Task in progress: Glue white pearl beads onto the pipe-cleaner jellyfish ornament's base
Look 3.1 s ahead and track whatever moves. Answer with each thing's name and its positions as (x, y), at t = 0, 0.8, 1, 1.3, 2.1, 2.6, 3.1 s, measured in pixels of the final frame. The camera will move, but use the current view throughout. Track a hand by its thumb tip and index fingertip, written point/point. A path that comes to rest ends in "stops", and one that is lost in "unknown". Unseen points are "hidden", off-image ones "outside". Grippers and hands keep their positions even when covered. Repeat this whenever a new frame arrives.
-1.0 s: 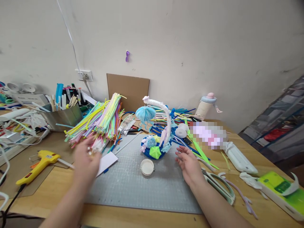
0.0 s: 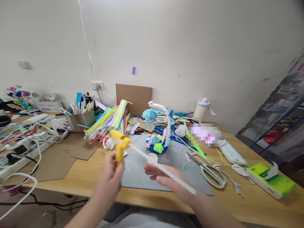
yellow hot glue gun: (120, 142) (179, 148) (178, 148) stops
left hand: (123, 160)/(120, 155) (157, 162)/(153, 150) (154, 162)/(153, 152) (150, 160)/(152, 151) (151, 155)/(153, 155) (153, 157)/(154, 156) (154, 156)/(155, 157)
right hand: (157, 178)/(151, 166) (174, 158)/(170, 157) (173, 157)/(170, 157) stops

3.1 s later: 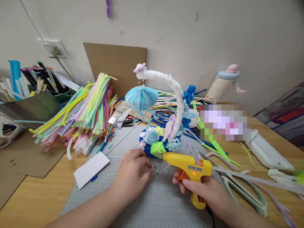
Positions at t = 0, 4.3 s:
yellow hot glue gun: (191, 167) (195, 185)
left hand: (150, 169)/(152, 170) (149, 174)/(147, 174)
right hand: (181, 179)/(175, 176) (192, 206)/(183, 203)

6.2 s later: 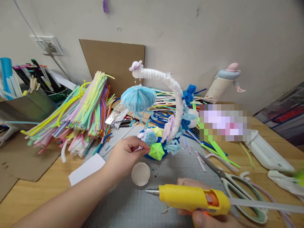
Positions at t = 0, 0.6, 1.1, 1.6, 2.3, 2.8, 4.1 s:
left hand: (149, 150)/(150, 151) (150, 142)/(155, 146) (150, 141)/(154, 147) (150, 142)/(153, 147) (150, 141)/(152, 144) (151, 142)/(153, 147) (147, 171)/(149, 173)
right hand: (199, 225)/(185, 218) (195, 218)/(190, 216) (197, 218)/(194, 216) (196, 218)/(194, 217) (193, 217)/(190, 215) (194, 214)/(188, 215) (191, 216)/(185, 219)

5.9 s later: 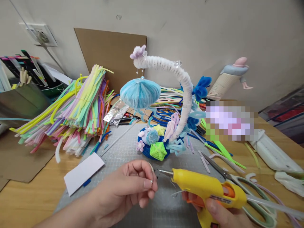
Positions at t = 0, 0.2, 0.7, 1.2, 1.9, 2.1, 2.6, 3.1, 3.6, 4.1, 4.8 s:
yellow hot glue gun: (209, 189) (208, 190) (209, 192) (209, 194) (210, 196) (210, 197) (211, 198) (211, 198) (210, 197) (208, 197) (211, 204)
white pearl bead: (152, 182) (150, 181) (152, 178) (152, 178) (153, 180) (154, 182) (154, 183) (153, 184) (153, 183) (153, 182) (148, 164)
left hand: (155, 184)/(152, 181) (153, 182)/(148, 178) (155, 179)/(153, 175) (155, 180)/(152, 176) (156, 184)/(151, 181) (156, 184)/(151, 182) (157, 186)/(151, 184) (156, 187)/(151, 183) (156, 187)/(150, 183) (155, 186)/(151, 182) (150, 164)/(147, 164)
right hand: (208, 204)/(190, 192) (205, 205)/(190, 195) (204, 206)/(189, 196) (207, 209)/(186, 202) (210, 213)/(188, 210) (210, 213)/(191, 215) (207, 216)/(191, 218) (208, 217)/(191, 218) outside/(193, 219) (208, 222)/(190, 214) outside/(195, 225)

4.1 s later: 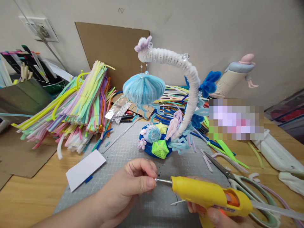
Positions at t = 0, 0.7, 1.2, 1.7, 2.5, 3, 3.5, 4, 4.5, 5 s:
yellow hot glue gun: (213, 196) (215, 203) (215, 206) (213, 206) (212, 203) (211, 202) (211, 202) (195, 197) (190, 180) (199, 180)
white pearl bead: (156, 180) (151, 162) hidden hidden hidden hidden hidden hidden hidden hidden
left hand: (158, 184)/(153, 180) (153, 162)/(149, 162) (157, 142)/(159, 144) (156, 142)/(159, 144) (157, 142)/(160, 146) (159, 143)/(161, 145) (156, 140)/(158, 143) (137, 146)/(137, 136) (136, 159)/(140, 136) (146, 173)/(149, 171)
right hand: (213, 222)/(193, 212) outside/(199, 224) outside outside/(206, 226) (217, 227)/(203, 225) (216, 227)/(201, 223) (216, 224)/(199, 224) (190, 215)/(180, 207) (182, 185)/(170, 165) (187, 184)/(180, 182)

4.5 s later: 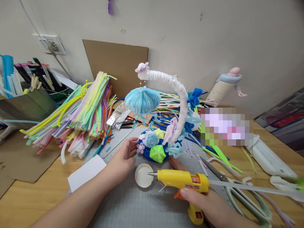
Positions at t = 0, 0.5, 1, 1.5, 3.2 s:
yellow hot glue gun: (186, 183) (193, 182) (195, 183) (194, 182) (209, 202)
left hand: (136, 163)/(140, 142) (146, 177)/(148, 175) (153, 184)/(158, 178) (150, 183)/(154, 178) (156, 180)/(152, 181)
right hand: (178, 187)/(168, 169) (183, 186)/(176, 185) (183, 187)/(177, 187) (184, 186)/(177, 188) (208, 218)/(186, 206)

